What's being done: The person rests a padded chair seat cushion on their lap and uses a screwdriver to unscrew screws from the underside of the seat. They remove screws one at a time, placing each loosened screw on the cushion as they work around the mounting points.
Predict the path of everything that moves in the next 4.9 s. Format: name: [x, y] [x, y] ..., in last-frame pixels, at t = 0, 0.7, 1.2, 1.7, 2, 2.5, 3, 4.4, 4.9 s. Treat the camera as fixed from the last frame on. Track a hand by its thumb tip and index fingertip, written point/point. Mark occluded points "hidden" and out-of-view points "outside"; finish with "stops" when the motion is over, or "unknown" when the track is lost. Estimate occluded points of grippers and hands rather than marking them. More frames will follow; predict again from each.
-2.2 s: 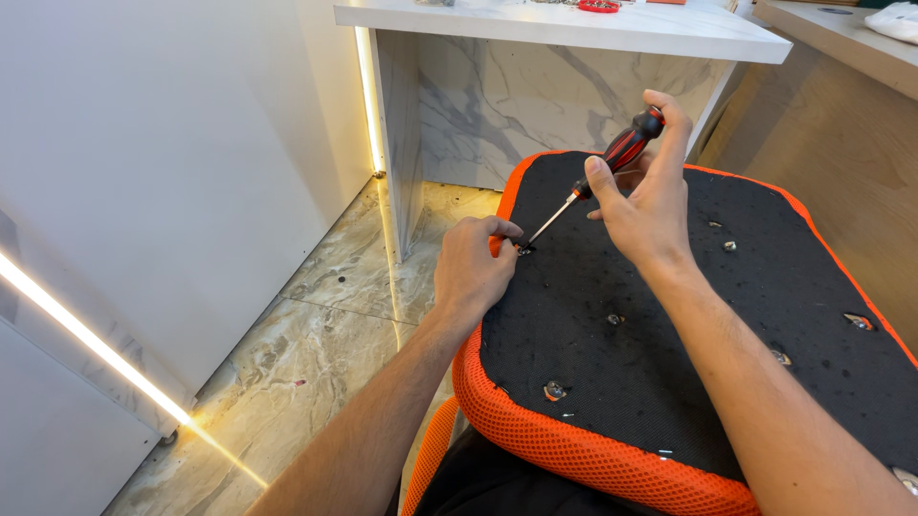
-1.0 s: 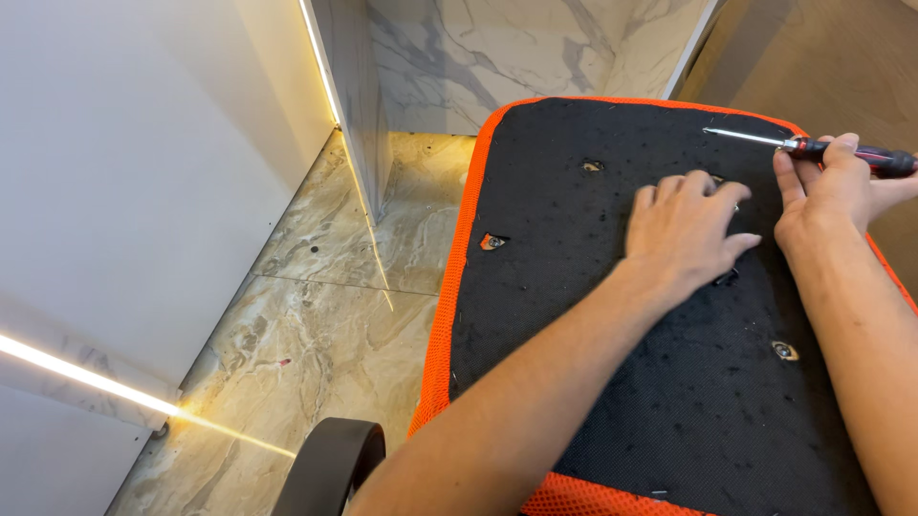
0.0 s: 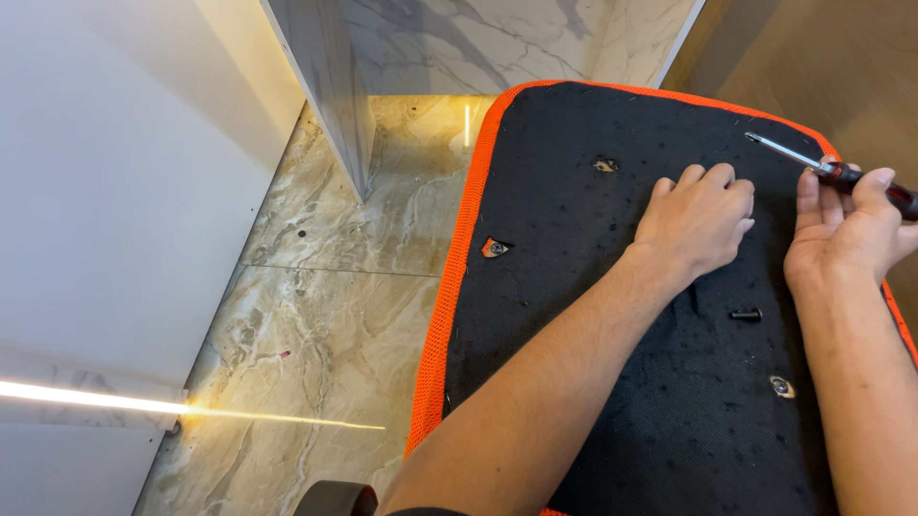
red and black screwdriver: [841, 176] [860, 163] [863, 157] [877, 132] [869, 113] [832, 105] [835, 74] [837, 78] [855, 89]
black screw: hidden hidden hidden hidden [747, 161] [725, 166] [729, 163] [729, 171] [732, 174]
left hand: [743, 227]/[735, 216] [752, 182]/[731, 174] [753, 154]/[731, 157] [745, 162]/[725, 161] [733, 169]/[730, 160] [722, 176]/[724, 163] [725, 172]/[727, 160] [728, 189]/[717, 175] [727, 193]/[724, 169]
right hand: [883, 168]/[892, 182] [909, 152]/[893, 166] outside/[899, 162] [916, 140]/[893, 123] [907, 97]/[906, 82] [847, 91]/[878, 72] [846, 65]/outside [832, 65]/outside [860, 85]/outside

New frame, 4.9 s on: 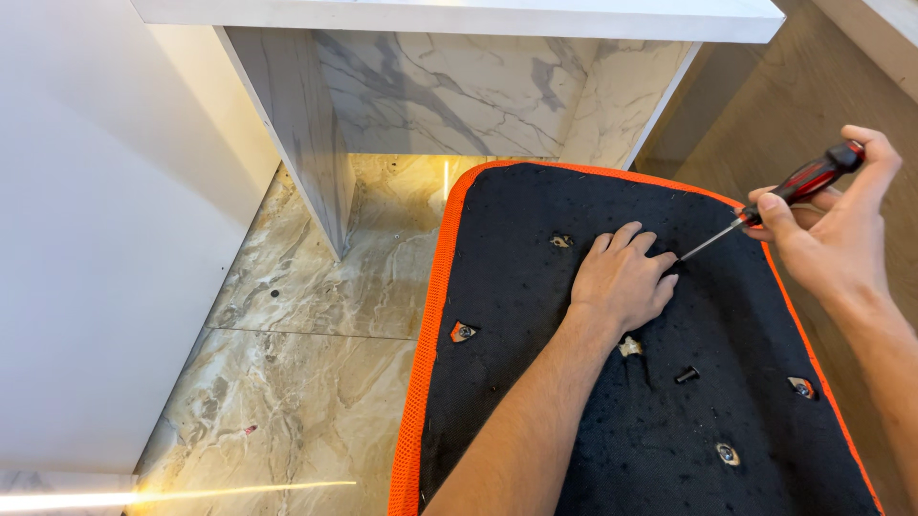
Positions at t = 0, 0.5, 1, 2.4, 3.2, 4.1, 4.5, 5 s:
red and black screwdriver: [772, 202] [778, 214] [779, 217] [740, 186] [754, 191] [747, 186] [733, 182] [741, 179]
right hand: [775, 199]/[850, 137] [782, 220]/[871, 173] [786, 215]/[810, 203] [722, 180]/[790, 107] [741, 179]/[813, 115] [729, 195]/[804, 118] [720, 192]/[785, 112] [726, 167]/[781, 94]

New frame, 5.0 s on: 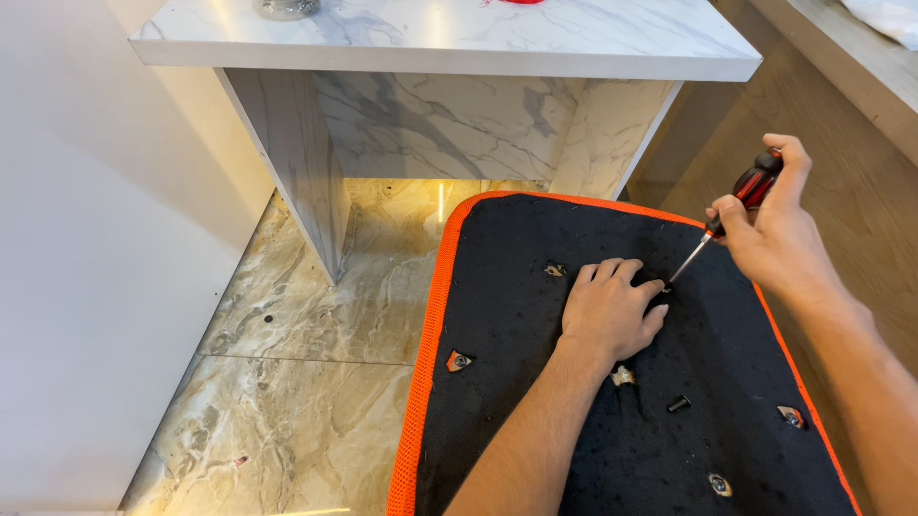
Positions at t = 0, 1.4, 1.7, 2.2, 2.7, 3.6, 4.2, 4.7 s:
left hand: [663, 312]/[657, 284] [664, 306]/[656, 261] [661, 306]/[652, 266] [660, 306]/[652, 261] [661, 306]/[651, 265] [661, 309]/[643, 269] [658, 306]/[656, 280] [654, 308]/[651, 283]
right hand: [714, 202]/[766, 133] [785, 163]/[738, 167] [816, 166]/[740, 174] [804, 177]/[739, 183] [784, 177]/[741, 183] [790, 176]/[726, 179] [755, 173]/[730, 181] [769, 179]/[725, 191]

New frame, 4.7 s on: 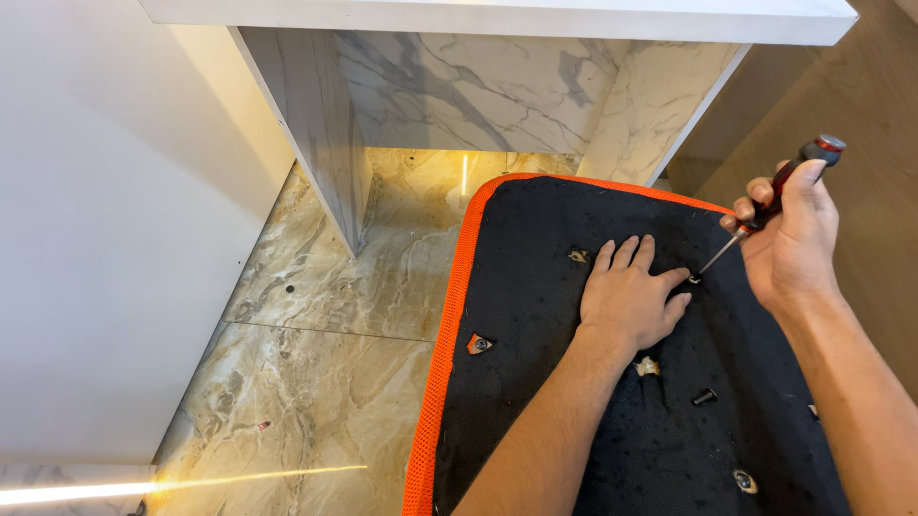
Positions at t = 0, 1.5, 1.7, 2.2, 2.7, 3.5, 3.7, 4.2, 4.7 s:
left hand: [686, 299]/[684, 272] [685, 297]/[679, 269] [685, 296]/[681, 270] [684, 287]/[656, 242] [671, 286]/[647, 245] [662, 286]/[641, 247] stops
right hand: [831, 162]/[776, 174] [810, 167]/[766, 170] [820, 162]/[752, 157] [829, 154]/[770, 149] [821, 163]/[781, 164] [811, 161]/[766, 152] [783, 162]/[772, 161] [813, 161]/[772, 176] [832, 160]/[762, 162]

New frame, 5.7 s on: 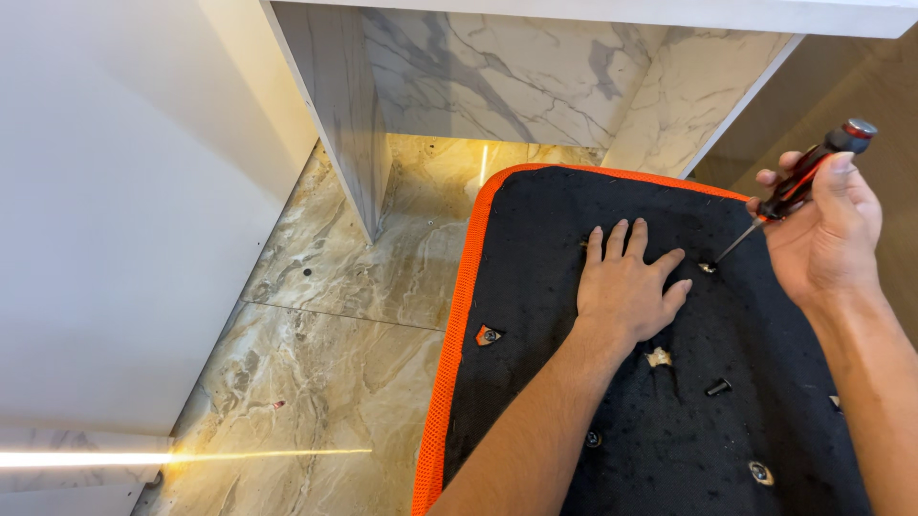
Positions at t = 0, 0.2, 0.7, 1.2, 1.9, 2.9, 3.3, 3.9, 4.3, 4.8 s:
red and black screwdriver: [785, 196] [787, 196] [777, 195] [786, 199] [776, 192] [787, 191] [790, 193] [789, 192] [803, 205] [795, 199]
right hand: [858, 157]/[808, 165] [872, 154]/[800, 154] [841, 154]/[793, 155] [810, 158]/[783, 164] [797, 155]/[779, 146] [824, 155]/[806, 145] [854, 143]/[827, 140] [868, 149]/[813, 142] [822, 160]/[819, 153] [807, 160]/[822, 153]

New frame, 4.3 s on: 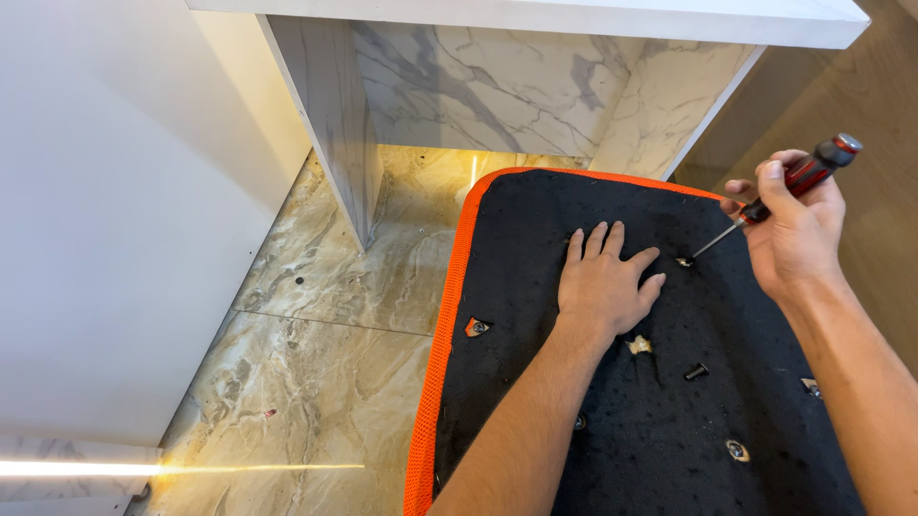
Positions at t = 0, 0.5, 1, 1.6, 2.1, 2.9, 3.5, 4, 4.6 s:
red and black screwdriver: [765, 204] [757, 198] [753, 195] [756, 190] [817, 244] [787, 282] [776, 290] [782, 296] [784, 301]
black screw: [697, 371] [697, 371] [697, 371] [697, 371] [697, 371] [704, 380] [673, 304] [683, 312] [676, 313]
left hand: [661, 279]/[653, 248] [666, 283]/[666, 257] [656, 285]/[665, 256] [671, 290]/[680, 257] [672, 292]/[680, 260] [715, 407]/[695, 376] [687, 313]/[675, 304] [691, 324]/[682, 315] [687, 319]/[693, 306]
right hand: [778, 161]/[776, 155] [765, 161]/[779, 155] [782, 155]/[775, 149] [806, 147]/[771, 145] [903, 224]/[865, 215] [845, 273]/[810, 261] [796, 280]/[840, 259] [799, 289]/[868, 273] [797, 294]/[876, 283]

